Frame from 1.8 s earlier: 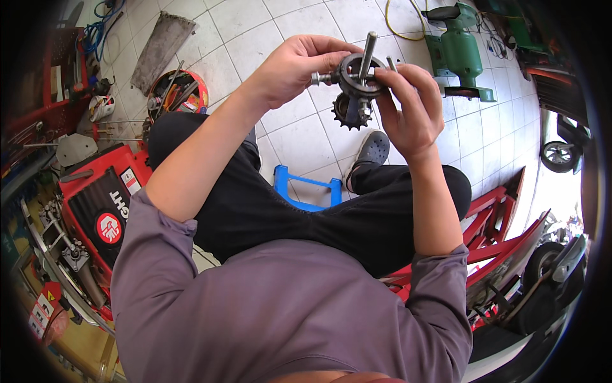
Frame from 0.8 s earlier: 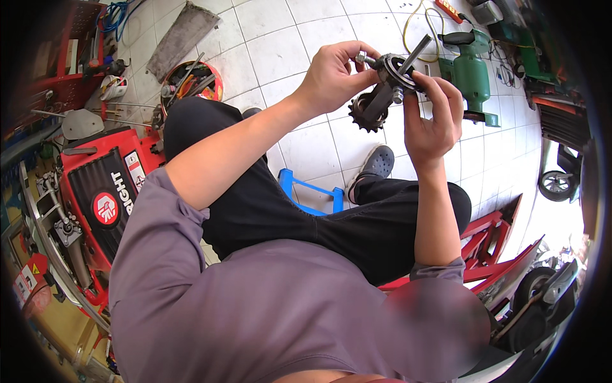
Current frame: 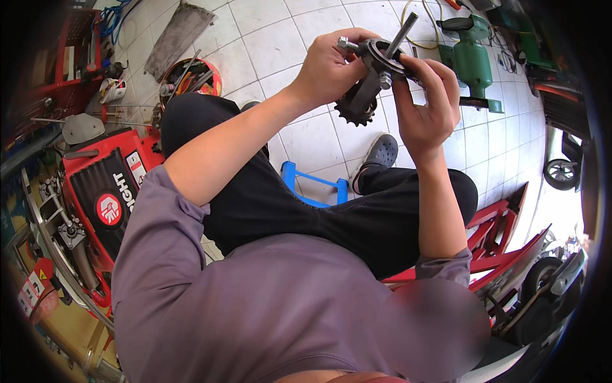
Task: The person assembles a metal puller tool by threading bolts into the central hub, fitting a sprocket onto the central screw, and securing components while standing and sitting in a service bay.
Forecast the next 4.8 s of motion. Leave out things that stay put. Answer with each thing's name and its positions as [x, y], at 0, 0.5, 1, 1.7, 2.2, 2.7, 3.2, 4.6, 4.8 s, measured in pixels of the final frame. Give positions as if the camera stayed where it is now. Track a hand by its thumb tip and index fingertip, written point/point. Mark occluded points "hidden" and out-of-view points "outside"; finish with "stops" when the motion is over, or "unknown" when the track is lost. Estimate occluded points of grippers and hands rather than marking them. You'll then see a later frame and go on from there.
metal puller tool with sprocket: [373, 77] [368, 77] [360, 76] [348, 107] [345, 112] [341, 107] [342, 110] [374, 118] [373, 104]
silver bolt with nut: hidden [413, 56] [433, 57] [395, 90] [394, 98] [400, 90] [402, 112] hidden hidden
left hand: [376, 59]/[382, 49] [369, 58]/[378, 49] [369, 59]/[377, 51] [350, 75]/[380, 85] [344, 78]/[377, 91] [351, 69]/[378, 88] [351, 70]/[378, 88] [387, 94]/[404, 84] [387, 82]/[400, 75]
right hand: [395, 75]/[403, 56] [390, 78]/[402, 61] [412, 84]/[423, 61] [406, 108]/[408, 88] [409, 105]/[410, 91] [419, 96]/[405, 88] [426, 102]/[398, 109] [447, 89]/[413, 105] [442, 99]/[421, 86]

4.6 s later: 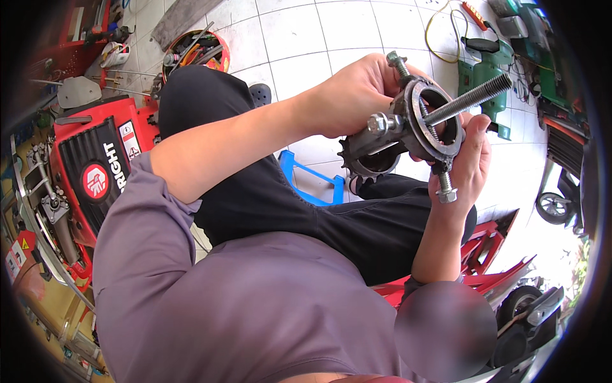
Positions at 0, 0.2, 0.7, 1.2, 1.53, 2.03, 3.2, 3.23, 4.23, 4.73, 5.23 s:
metal puller tool with sprocket: [406, 132] [408, 117] [405, 125] [403, 135] [396, 126] [384, 134] [389, 134] [390, 137] [403, 136] [409, 136] [406, 140]
silver bolt with nut: hidden hidden [469, 120] [461, 132] [456, 122] [446, 125] [439, 141] [437, 142] [462, 138] hidden hidden
left hand: [427, 111]/[444, 104] [428, 98]/[442, 94] [424, 111]/[437, 98] [426, 128]/[439, 121] [417, 105]/[441, 111] [382, 86]/[441, 102] [399, 109]/[426, 132] [399, 114]/[425, 132] [422, 130]/[442, 121] [419, 134]/[439, 109] [431, 135]/[436, 109]
right hand: [482, 118]/[444, 125] [477, 128]/[457, 108] [479, 126]/[470, 106] [482, 128]/[457, 132] [460, 135]/[470, 111] [445, 138]/[471, 123] [448, 145]/[443, 140] [446, 148]/[442, 142] [472, 139]/[460, 118] [475, 122]/[448, 122] [473, 140]/[463, 120]

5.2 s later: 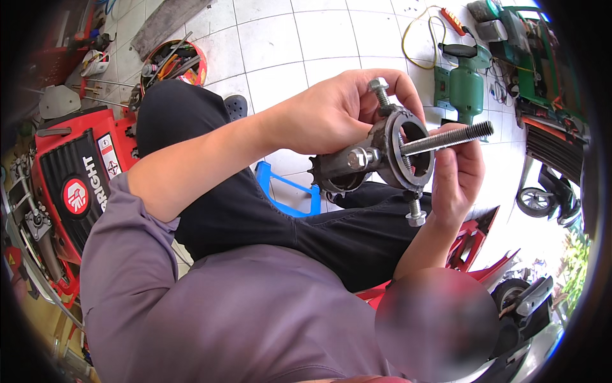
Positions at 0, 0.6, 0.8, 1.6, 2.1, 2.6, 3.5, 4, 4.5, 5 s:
metal puller tool with sprocket: [381, 155] [381, 169] [376, 170] [376, 176] [375, 176] [374, 176] [370, 173] stops
silver bolt with nut: hidden hidden [431, 166] [421, 170] [418, 169] [416, 171] [416, 171] [412, 168] stops
left hand: [405, 151]/[411, 123] [400, 164]/[402, 130] [388, 163]/[401, 134] [379, 169]/[398, 137] [378, 169]/[398, 138] [380, 169]/[397, 137] [376, 164]/[393, 132] stops
right hand: [448, 151]/[439, 131] [431, 176]/[435, 147] [434, 171]/[433, 152] [438, 169]/[430, 154] [431, 174]/[424, 155] [428, 170]/[418, 159] [439, 176]/[422, 172] [425, 174]/[416, 168] [427, 170]/[417, 168] [421, 169]/[418, 162]

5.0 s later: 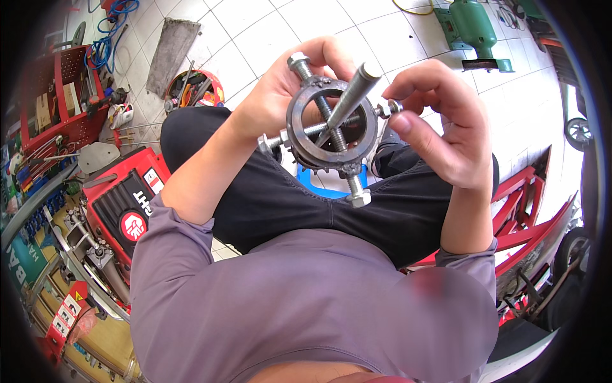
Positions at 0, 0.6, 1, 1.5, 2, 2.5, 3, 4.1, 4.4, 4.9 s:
metal puller tool with sprocket: [330, 128] [331, 130] [327, 129] [329, 130] [321, 118] [321, 116] [340, 91] [342, 84] stops
silver bolt with nut: [388, 109] [387, 114] [386, 111] [386, 112] [378, 99] [376, 99] [375, 75] [375, 59] [379, 57] [381, 59]
left hand: [320, 117]/[353, 82] [318, 120]/[351, 84] [317, 115]/[343, 78] [318, 115]/[346, 80] [298, 108]/[342, 66] [307, 82]/[357, 77] [338, 62]/[366, 59] [306, 24]/[369, 60] [302, 21]/[364, 64] [309, 21]/[367, 64]
right hand: [397, 107]/[396, 102] [396, 105]/[395, 98] [397, 110]/[397, 105] [394, 116]/[393, 99] [381, 117]/[383, 100] [383, 104]/[374, 89] [382, 69]/[374, 78] [397, 85]/[388, 65] [416, 61]/[399, 27] [400, 72]/[396, 40]

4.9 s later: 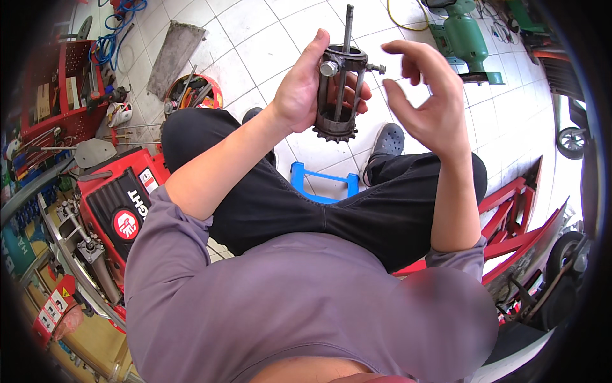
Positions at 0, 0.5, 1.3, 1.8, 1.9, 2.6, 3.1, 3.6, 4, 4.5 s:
metal puller tool with sprocket: [339, 90] [342, 91] [340, 87] [345, 72] [344, 75] [334, 56] [336, 41] [402, 24] [380, 34] [374, 48]
silver bolt with nut: [377, 68] [380, 73] [377, 67] [382, 74] [382, 85] [364, 41] hidden hidden hidden hidden
left hand: [314, 31]/[364, 73] [314, 33]/[368, 67] [306, 33]/[365, 63] [318, 67]/[358, 47] [322, 91]/[358, 46] [305, 29]/[345, 39] [288, 11]/[342, 21] [305, 9]/[324, 13] [313, 25]/[315, 1] [331, 41]/[329, 37]
right hand: [394, 79]/[390, 51] [379, 76]/[382, 71] [373, 74]/[376, 59] [375, 82]/[378, 65] [376, 87]/[376, 70] [372, 69]/[376, 38] [324, 76]/[348, 37] [388, 42]/[371, 32] [395, 49]/[404, 29] [400, 61]/[396, 41]

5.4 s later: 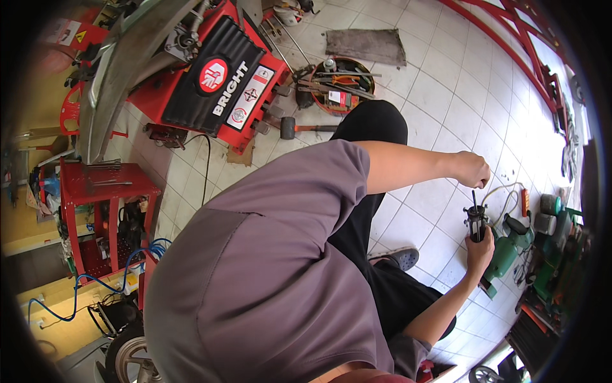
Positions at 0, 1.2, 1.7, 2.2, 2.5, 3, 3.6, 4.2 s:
metal puller tool with sprocket: [476, 222] [469, 218] [446, 249] [486, 224] [493, 228] [483, 176] [490, 176] [482, 211]
left hand: [479, 189]/[478, 188] outside unknown
right hand: [471, 238]/[485, 227] [466, 236]/[477, 230] [463, 243]/[474, 236] [474, 242]/[486, 240] [476, 228]/[483, 228] [493, 215]/[479, 203] [472, 204]/[461, 201] [452, 207]/[452, 208]

